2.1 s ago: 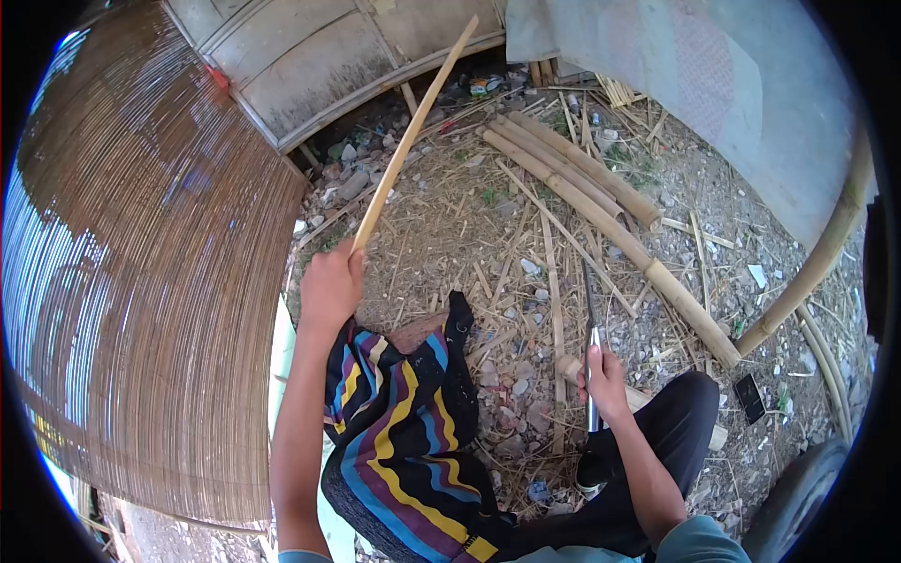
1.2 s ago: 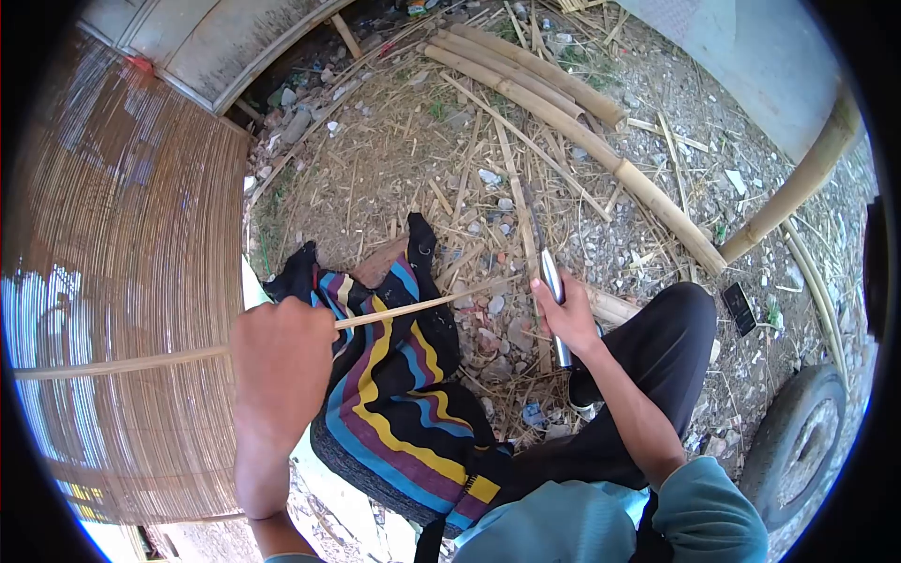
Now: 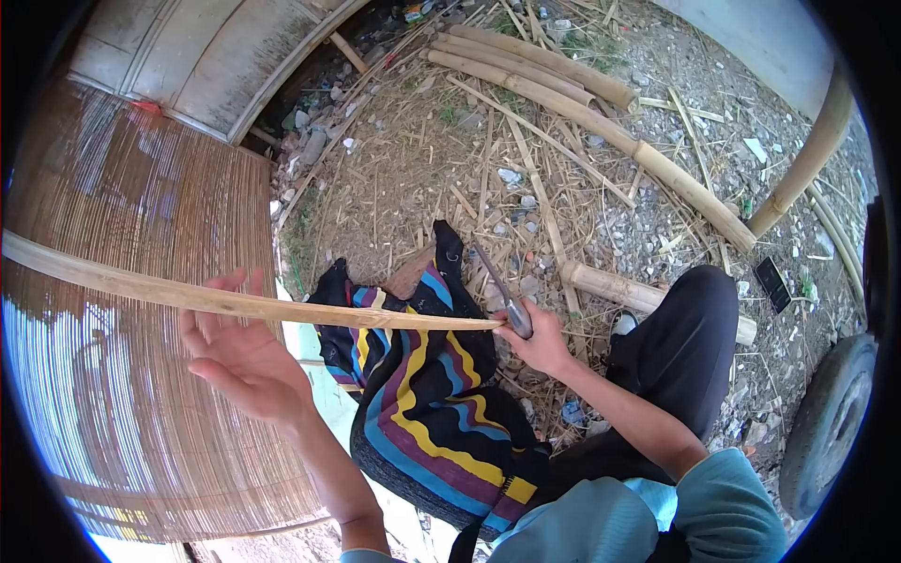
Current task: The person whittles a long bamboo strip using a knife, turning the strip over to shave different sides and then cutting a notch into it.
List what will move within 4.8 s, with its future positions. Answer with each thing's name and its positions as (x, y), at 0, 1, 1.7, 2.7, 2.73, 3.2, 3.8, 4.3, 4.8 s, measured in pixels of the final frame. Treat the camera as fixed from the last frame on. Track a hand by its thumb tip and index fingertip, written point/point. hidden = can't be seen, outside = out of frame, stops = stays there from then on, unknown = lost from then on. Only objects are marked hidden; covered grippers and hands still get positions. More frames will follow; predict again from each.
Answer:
long flat bamboo strip: (268, 308) (284, 382) (305, 395) (310, 404) (312, 405) (312, 399) (321, 391) (326, 376) (301, 360)
knife with shiny metal handle: (507, 298) (426, 384) (445, 393) (453, 393) (454, 392) (456, 383) (467, 377) (484, 367) (547, 382)
left hand: (195, 368)/(185, 312) (210, 411)/(237, 371) (212, 425)/(240, 389) (216, 432)/(242, 398) (216, 432)/(242, 399) (216, 431)/(243, 397) (212, 420)/(239, 385) (213, 401)/(230, 371) (220, 368)/(232, 346)
right hand: (499, 327)/(507, 314) (445, 411)/(452, 402) (461, 419)/(472, 409) (469, 414)/(481, 400) (468, 415)/(481, 402) (467, 407)/(481, 401) (478, 398)/(487, 395) (487, 384)/(498, 383) (536, 386)/(538, 388)

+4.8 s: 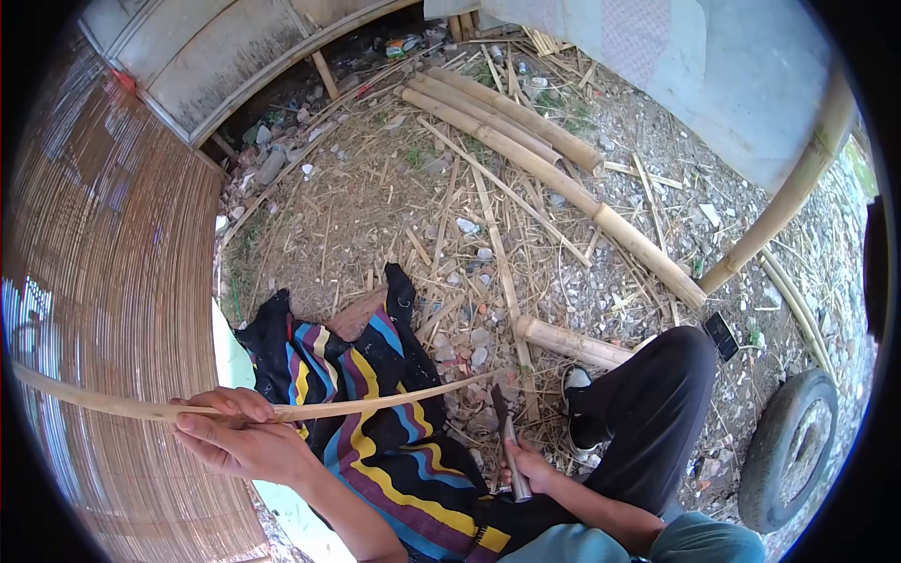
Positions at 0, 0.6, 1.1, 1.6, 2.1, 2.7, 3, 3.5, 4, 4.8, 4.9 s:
long flat bamboo strip: (275, 414) (207, 368) (220, 378) (256, 390) (249, 391) (280, 389) (269, 387) (267, 400) (277, 397) (232, 392) (230, 391)
knife with shiny metal handle: (508, 434) (407, 403) (471, 411) (392, 409) (421, 403) (433, 407) (495, 400) (467, 402) (447, 408) (448, 409) (476, 402)
left hand: (176, 416)/(189, 387) (217, 371)/(246, 361) (206, 371)/(233, 366) (215, 386)/(239, 371) (203, 389)/(236, 374) (212, 389)/(245, 373) (204, 384)/(235, 372) (198, 406)/(242, 398) (196, 399)/(237, 388) (193, 392)/(228, 383) (188, 391)/(221, 382)
right hand: (499, 438)/(498, 439) (432, 440)/(435, 409) (463, 427)/(471, 431) (411, 443)/(425, 426) (439, 435)/(456, 427) (443, 435)/(456, 425) (493, 414)/(503, 417) (472, 415)/(484, 415) (460, 425)/(469, 420) (458, 426)/(466, 423) (480, 413)/(489, 412)

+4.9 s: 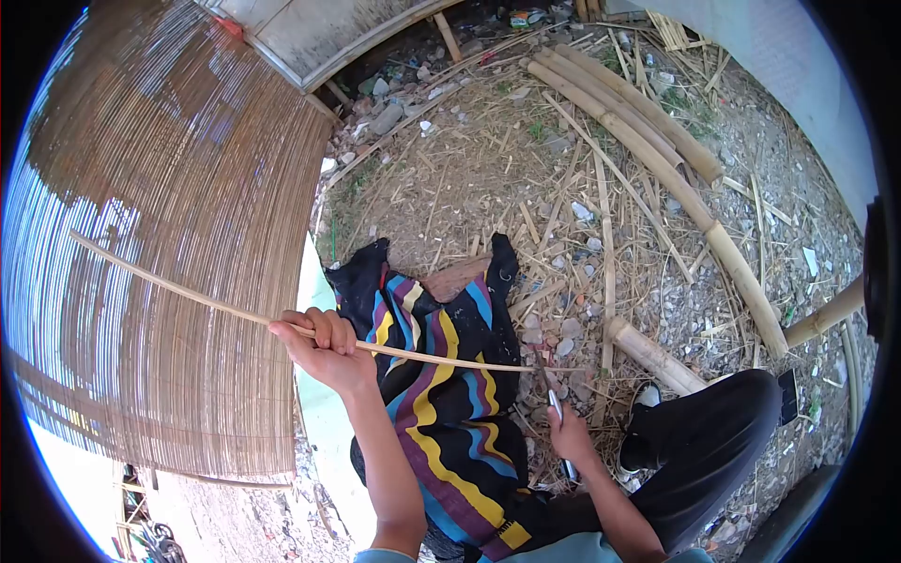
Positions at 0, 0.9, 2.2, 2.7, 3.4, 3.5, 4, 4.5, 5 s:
long flat bamboo strip: (313, 334) (343, 334) (336, 327) (346, 331) (381, 335) (382, 337) (397, 346) (379, 340) (374, 347)
knife with shiny metal handle: (550, 394) (575, 397) (550, 391) (512, 378) (552, 370) (540, 372) (585, 393) (570, 379) (543, 385)
left hand: (268, 326)/(306, 323) (275, 315)/(315, 321) (272, 304)/(307, 310) (278, 307)/(317, 318) (279, 305)/(320, 310) (276, 307)/(318, 310) (273, 318)/(321, 329) (286, 324)/(354, 317) (275, 327)/(330, 335)
right hand: (551, 406)/(559, 407) (566, 406)/(572, 415) (547, 404)/(556, 407) (514, 401)/(525, 397) (551, 384)/(553, 389) (541, 388)/(546, 391) (581, 394)/(578, 408) (567, 387)/(566, 393) (542, 404)/(552, 404)

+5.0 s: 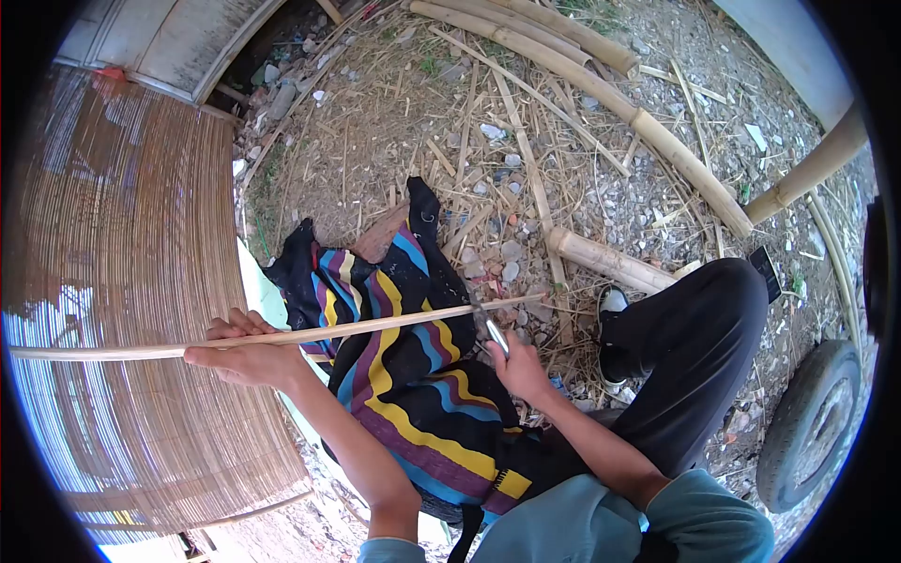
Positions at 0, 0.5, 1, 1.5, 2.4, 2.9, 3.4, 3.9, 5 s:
long flat bamboo strip: (275, 339) (285, 337) (293, 337) (301, 331) (211, 287) (264, 167) (126, 149) (167, 31) (218, 310)
knife with shiny metal handle: (487, 321) (464, 322) (525, 315) (562, 325) (517, 277) (552, 200) (576, 190) (586, 180) (619, 171)
left hand: (179, 354)/(232, 341) (178, 353)/(231, 338) (181, 354)/(234, 336) (179, 347)/(232, 335) (221, 326)/(257, 254) (451, 259)/(458, 251) (168, 149)/(189, 148) (133, 156)/(123, 170) (266, 315)/(237, 303)
right hand: (492, 342)/(504, 338) (477, 347)/(490, 342) (521, 327)/(530, 331) (557, 333)/(565, 341) (520, 283)/(523, 301) (561, 227)/(554, 240) (584, 218)/(576, 242) (595, 214)/(580, 228) (620, 199)/(605, 222)

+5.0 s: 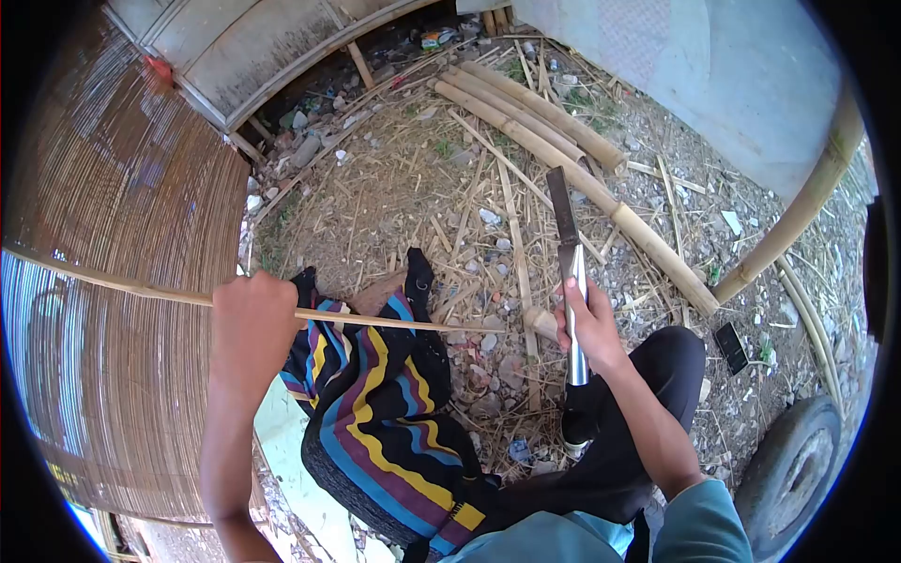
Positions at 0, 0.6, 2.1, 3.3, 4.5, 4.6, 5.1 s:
long flat bamboo strip: (260, 307) (306, 329) (281, 300) (260, 300) (277, 328) (280, 325) (287, 328)
knife with shiny metal handle: (572, 253) (559, 259) (477, 311) (496, 319) (459, 381) (434, 377) (472, 374)
left hand: (297, 321)/(278, 306) (351, 345)/(328, 333) (480, 361)/(476, 357) (230, 277)/(259, 281) (211, 307)/(244, 314) (217, 298)/(246, 313) (217, 290)/(235, 306)
right hand: (569, 273)/(559, 292) (555, 282)/(551, 298) (474, 349)/(484, 328) (482, 345)/(492, 343) (459, 400)/(466, 404) (440, 402)/(448, 398) (468, 395)/(477, 394)

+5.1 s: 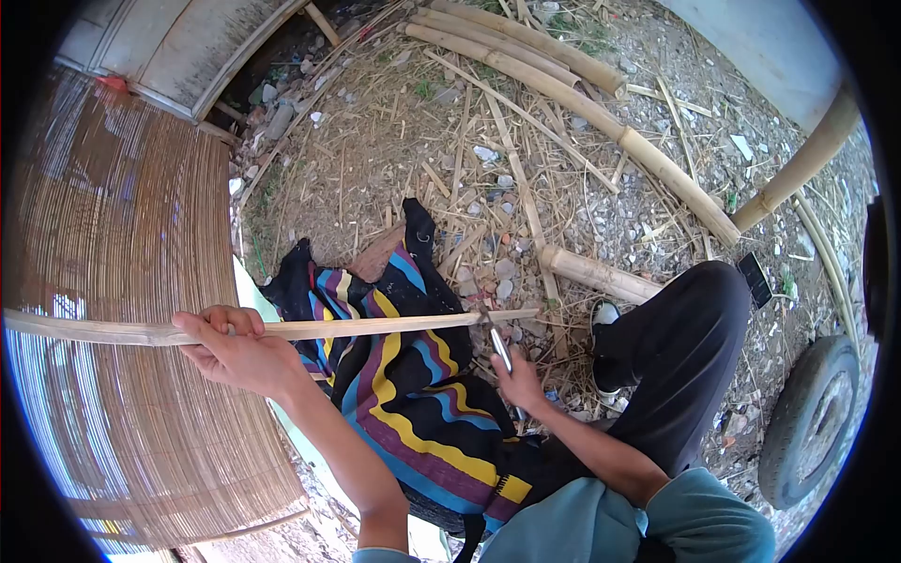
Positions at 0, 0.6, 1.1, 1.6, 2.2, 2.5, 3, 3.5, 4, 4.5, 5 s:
long flat bamboo strip: (268, 332) (278, 323) (286, 328) (303, 327) (309, 327) (311, 326) (310, 330) (297, 336) (287, 327) (283, 324) (302, 331)
knife with shiny metal handle: (494, 332) (502, 333) (527, 331) (523, 329) (541, 336) (538, 334) (544, 334) (474, 348) (471, 347) (505, 333) (546, 342)
left hand: (175, 309)/(202, 321) (183, 298)/(199, 306) (176, 299)/(204, 324) (174, 304)/(202, 324) (175, 303)/(196, 312) (174, 299)/(198, 312) (170, 325)/(202, 327) (168, 329)/(202, 331) (184, 297)/(208, 321) (185, 296)/(206, 315) (172, 317)/(202, 328)
right hand: (493, 356)/(502, 353) (501, 350)/(511, 355) (522, 343)/(531, 357) (520, 340)/(523, 352) (533, 342)/(535, 358) (532, 343)/(539, 353) (539, 343)/(544, 360) (480, 370)/(486, 371) (476, 368)/(482, 368) (504, 349)/(507, 363) (539, 348)/(541, 364)

